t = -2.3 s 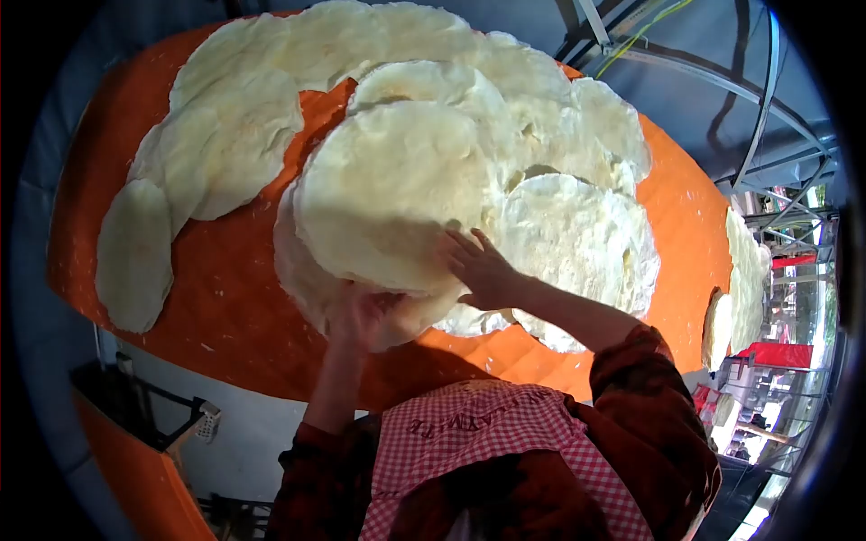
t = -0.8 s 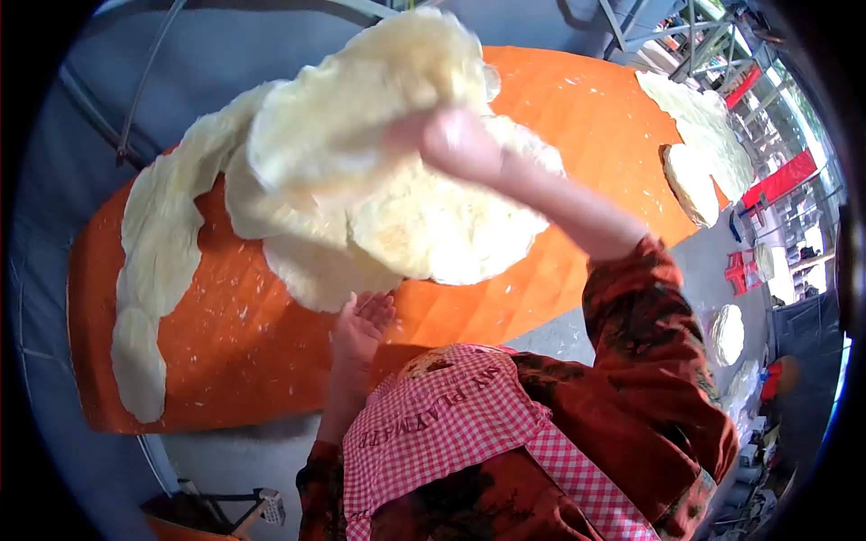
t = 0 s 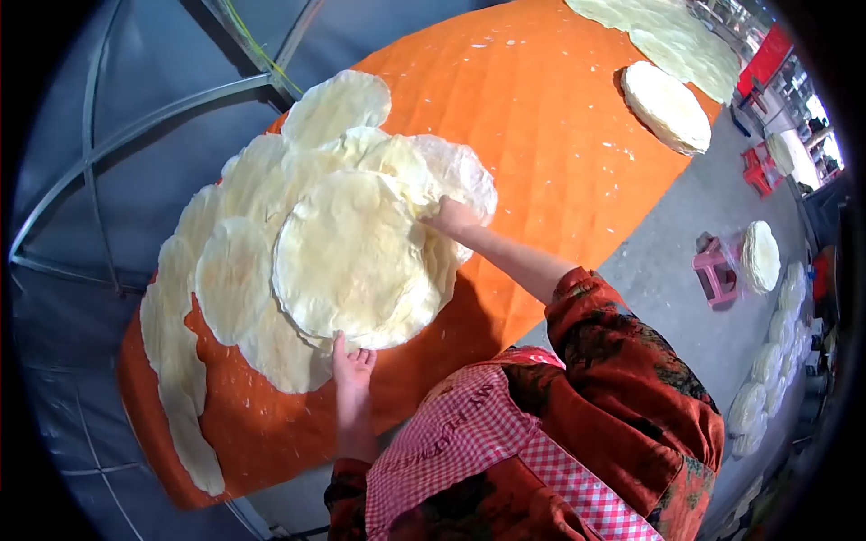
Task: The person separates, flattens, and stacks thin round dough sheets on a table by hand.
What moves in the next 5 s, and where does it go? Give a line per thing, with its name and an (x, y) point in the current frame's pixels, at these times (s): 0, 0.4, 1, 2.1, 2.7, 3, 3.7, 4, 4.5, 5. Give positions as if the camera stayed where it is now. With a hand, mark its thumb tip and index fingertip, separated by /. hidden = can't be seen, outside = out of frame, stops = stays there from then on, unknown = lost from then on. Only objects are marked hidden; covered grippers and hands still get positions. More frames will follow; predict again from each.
stack of round dough sheets: (379, 264) (373, 264) (378, 241) (444, 270) stops
round dough sheet with brown spots: (233, 279) (233, 279) (233, 279) (255, 274) (295, 321) (332, 233) (428, 221) (430, 220) (437, 218) (422, 148)
thin round dough sheet: (287, 354) (287, 354) (287, 354) (305, 327) hidden hidden hidden hidden hidden hidden
left hand: (338, 333)/(352, 337) (350, 333)/(355, 331) (363, 323)/(357, 316) (245, 319)/(236, 304) (308, 350)/(297, 346) (360, 378)/(352, 362) (404, 313)/(405, 306) (401, 312)/(405, 304) (417, 314)/(403, 312) (416, 297)/(414, 292)
right hand: (424, 217)/(440, 209) (396, 206)/(407, 219) (446, 212)/(441, 185) (321, 299)/(326, 296) (294, 300)/(298, 293) (318, 211)/(317, 199) (476, 310)/(465, 284) (450, 308)/(436, 282) (451, 289)/(445, 283) (428, 122)/(424, 112)

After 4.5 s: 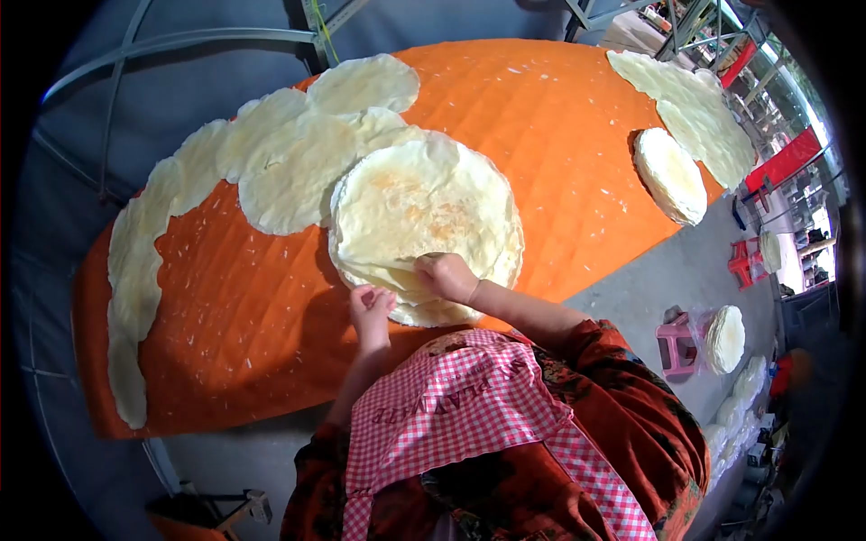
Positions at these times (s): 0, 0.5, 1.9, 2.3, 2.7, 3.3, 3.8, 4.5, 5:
round dough sheet with brown spots: (425, 216) (431, 148) (399, 160) (415, 209) (418, 216) (417, 212) (415, 211) (403, 190) (457, 25)
left hand: (385, 291)/(371, 286) (388, 276)/(387, 272) (343, 287)/(340, 287) (371, 293)/(370, 292) (350, 277)/(366, 272) (379, 290)/(367, 269) (388, 285)/(365, 276) (385, 280)/(369, 269) (385, 290)/(366, 282)
right hand: (424, 275)/(420, 268) (450, 116)/(449, 107) (443, 181)/(426, 179) (440, 260)/(435, 257) (424, 274)/(420, 266) (426, 266)/(422, 259) (425, 269)/(420, 256) (423, 180)/(419, 173) outside

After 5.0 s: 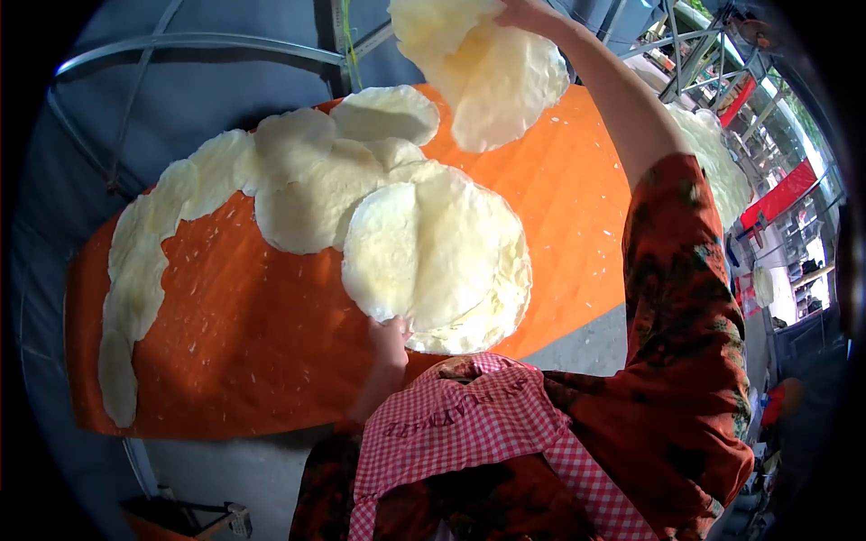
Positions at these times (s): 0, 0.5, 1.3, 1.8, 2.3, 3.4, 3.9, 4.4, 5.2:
round dough sheet with brown spots: (487, 68) (425, 213) (405, 223) (425, 203) (429, 251) (447, 224) (461, 223) (454, 224) (447, 180)
left hand: (400, 317)/(381, 307) (397, 317)/(385, 308) (371, 253)/(387, 244) (347, 220)/(356, 213) (375, 324)/(371, 323) (393, 321)/(383, 314) (401, 306)/(404, 302) (421, 317)/(404, 307) (423, 310)/(403, 296)
right hand: (498, 23)/(495, 16) (442, 248)/(446, 238) (465, 227)/(449, 224) (466, 270)/(451, 258) (445, 312)/(433, 299) (474, 279)/(466, 277) (470, 270)/(459, 263) (469, 277)/(460, 271) (465, 139)/(465, 130)

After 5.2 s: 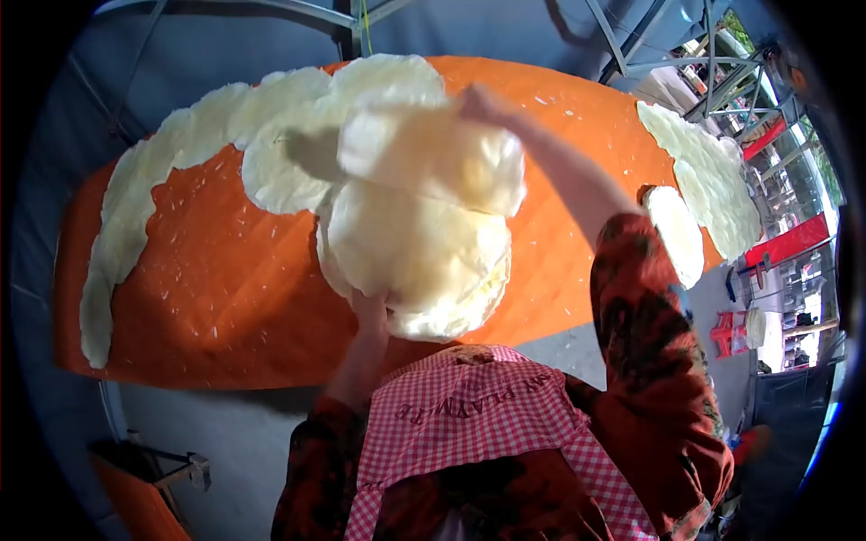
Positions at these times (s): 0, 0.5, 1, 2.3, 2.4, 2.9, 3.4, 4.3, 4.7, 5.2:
round dough sheet with brown spots: (430, 156) (431, 130) (407, 213) (422, 154) (418, 165) (424, 203) (420, 209) (414, 216) stops
left hand: (387, 289)/(370, 271) (384, 290)/(372, 277) (385, 289)/(378, 280) (357, 291)/(350, 288) (363, 295)/(353, 289) (366, 277)/(365, 276) (373, 279)/(369, 272) (385, 288)/(366, 269) stops
right hand: (456, 114)/(458, 105) (443, 196)/(441, 196) (407, 293)/(405, 276) (467, 176)/(443, 170) (450, 228)/(428, 220) (441, 253)/(427, 242) (431, 265)/(426, 264) (410, 287)/(414, 274) (409, 282)/(408, 262) (396, 290)/(396, 261)

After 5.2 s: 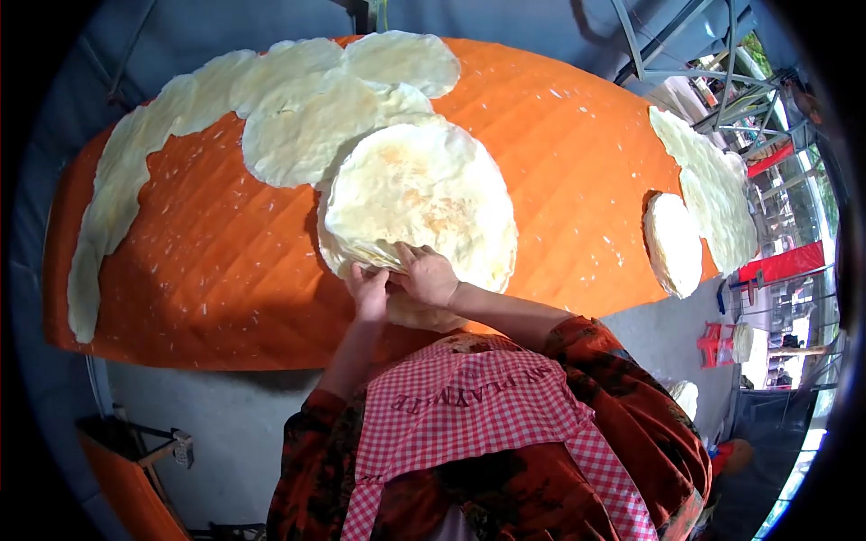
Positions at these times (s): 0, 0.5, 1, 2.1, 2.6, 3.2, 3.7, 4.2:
round dough sheet with brown spots: (419, 200) (421, 186) (493, 23) (425, 202) (436, 215) (429, 246) (439, 238) (457, 175)
left hand: (383, 271)/(368, 255) (386, 268)/(366, 258) (417, 283)/(407, 259) (375, 256)/(384, 250) (337, 289)/(387, 263) (392, 311)/(392, 296) (396, 295)/(395, 284) (312, 238)/(290, 224)
right hand: (399, 276)/(401, 245) (409, 230)/(415, 226) outside (421, 291)/(421, 249) (446, 298)/(434, 283) (443, 174)/(438, 158) (464, 266)/(450, 214) (502, 157)/(488, 140)

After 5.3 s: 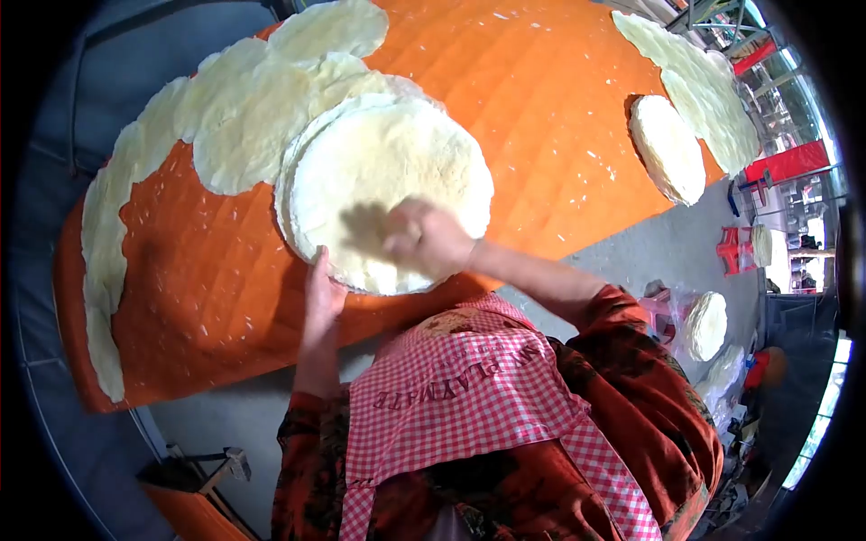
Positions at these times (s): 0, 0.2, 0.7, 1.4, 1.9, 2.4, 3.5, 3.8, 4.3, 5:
left hand: (323, 249)/(334, 239) (315, 249)/(331, 239) (340, 247)/(337, 238) (343, 257)/(338, 246) (324, 235)/(320, 230) stops
right hand: (395, 251)/(390, 216) (366, 275)/(356, 247) (412, 299)/(412, 282) (461, 202)/(471, 189) (489, 183)/(509, 172) (462, 191)/(465, 173) (467, 159)/(470, 143) (463, 153)/(467, 142) (461, 170)/(464, 151) (463, 165)/(475, 149)

